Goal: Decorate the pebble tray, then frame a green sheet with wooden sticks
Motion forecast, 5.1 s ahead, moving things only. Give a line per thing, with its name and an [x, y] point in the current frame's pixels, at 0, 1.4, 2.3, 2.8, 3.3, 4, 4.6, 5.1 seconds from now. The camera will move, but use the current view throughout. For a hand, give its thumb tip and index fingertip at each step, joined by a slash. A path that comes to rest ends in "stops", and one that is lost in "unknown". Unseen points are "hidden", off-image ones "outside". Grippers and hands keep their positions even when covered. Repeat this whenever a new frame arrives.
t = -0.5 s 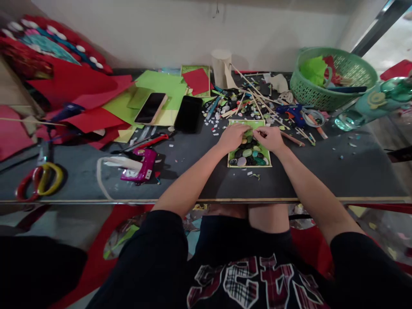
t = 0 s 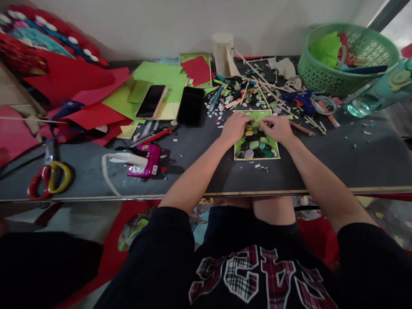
left hand: [244, 123]/[253, 123] [256, 121]/[255, 118] [224, 114]/[229, 109] [221, 103]/[220, 106] [222, 106]/[226, 105] [242, 116]/[243, 119] [255, 124]/[256, 119] [252, 118]/[252, 113]
right hand: [259, 123]/[263, 130] [254, 119]/[253, 122] [269, 114]/[264, 111] [270, 113]/[265, 111] [271, 114]/[265, 111] [255, 104]/[259, 106] [255, 124]/[253, 124] [278, 108]/[272, 106]

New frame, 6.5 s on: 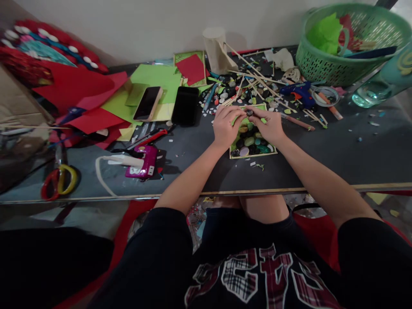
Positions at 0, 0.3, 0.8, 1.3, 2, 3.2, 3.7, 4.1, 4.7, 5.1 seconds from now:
left hand: [247, 114]/[245, 113] [246, 116]/[243, 110] [244, 114]/[243, 107] [245, 116]/[242, 109] [246, 116]/[238, 108] [249, 117]/[239, 107] [249, 117]/[240, 112] [246, 116]/[240, 113] [249, 118]/[238, 114] [246, 118]/[236, 117]

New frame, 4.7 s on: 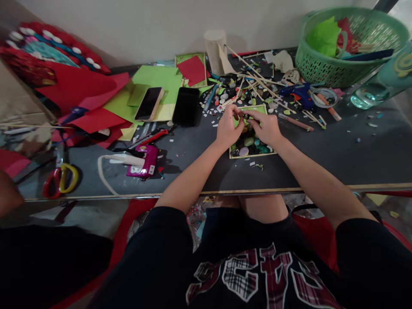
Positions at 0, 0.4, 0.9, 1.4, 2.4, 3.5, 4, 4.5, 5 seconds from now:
flat round black pebble: [245, 116] [245, 117] [246, 117] [253, 109] [248, 116] [253, 109] [249, 114] stops
left hand: [248, 119]/[238, 114] [245, 118]/[236, 117] [245, 117]/[235, 119] [247, 116]/[247, 105] [245, 116]/[242, 119] [248, 115]/[246, 108] [247, 115]/[244, 117] [246, 114]/[243, 121] [248, 117]/[245, 122]
right hand: [249, 120]/[239, 114] [249, 121]/[240, 114] [249, 121]/[240, 114] [252, 114]/[249, 105] [249, 120]/[243, 113] [252, 113]/[249, 106] [249, 118]/[244, 112] stops

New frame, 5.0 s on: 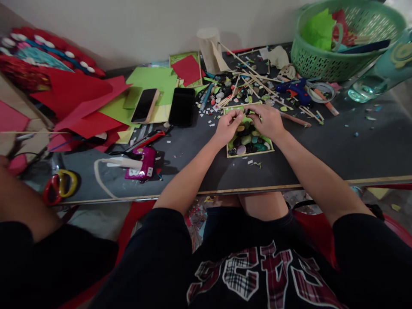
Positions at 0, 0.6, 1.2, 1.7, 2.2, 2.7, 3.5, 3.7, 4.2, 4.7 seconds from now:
flat round black pebble: [247, 112] [249, 104] [244, 111] [244, 111] [244, 111] [246, 108] [244, 114] [244, 114] [256, 109] [258, 114]
left hand: [243, 115]/[242, 121] [242, 118]/[236, 101] [240, 115]/[232, 115] [245, 115]/[234, 117] [240, 112]/[232, 113] [244, 113]/[242, 105] [244, 117]/[239, 118] [246, 117]/[239, 119] [245, 115]/[241, 122] [238, 117]/[236, 121]
right hand: [248, 114]/[242, 109] [249, 109]/[243, 102] [245, 116]/[240, 109] [245, 116]/[240, 108] [240, 113]/[240, 108] [244, 113]/[243, 106] [243, 119]/[241, 112] [245, 119]/[240, 113] [252, 113]/[250, 106] [246, 116]/[241, 111]

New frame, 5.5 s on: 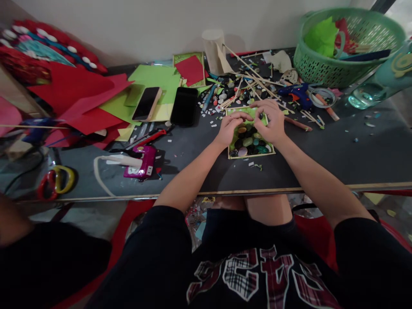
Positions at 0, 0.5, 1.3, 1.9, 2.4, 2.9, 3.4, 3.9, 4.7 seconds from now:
flat round black pebble: [261, 116] [261, 116] [261, 116] [261, 116] [261, 116] [261, 116] [261, 115] [260, 111] [257, 105]
left hand: [242, 119]/[248, 123] [224, 101]/[240, 110] [228, 105]/[247, 113] [250, 121]/[252, 107] [250, 123]/[250, 123] [242, 120]/[242, 124] [233, 108]/[231, 112] [215, 107]/[217, 106] [221, 103]/[221, 102]
right hand: [253, 117]/[254, 121] [254, 117]/[252, 117] [248, 125]/[248, 124] [251, 122]/[250, 117] [253, 123]/[249, 125] [269, 109]/[261, 108] [255, 118]/[257, 116] [251, 117]/[253, 112] [261, 106]/[251, 106]

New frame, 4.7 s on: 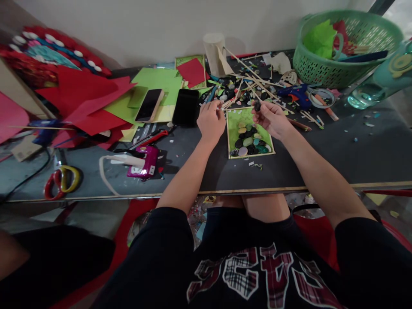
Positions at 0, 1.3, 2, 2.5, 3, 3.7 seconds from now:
flat round black pebble: [257, 106] [250, 119] [257, 105] [267, 100] [259, 110] [251, 121]
left hand: [221, 105]/[222, 104] [244, 118]/[243, 118] [232, 108]/[232, 111] [226, 107]/[220, 121] [215, 108]/[214, 119] [219, 108]/[218, 110]
right hand: [261, 107]/[251, 107] [245, 124]/[243, 116] [258, 107]/[250, 105] [269, 98]/[253, 104] [265, 98]/[263, 112] [251, 113]/[254, 117]

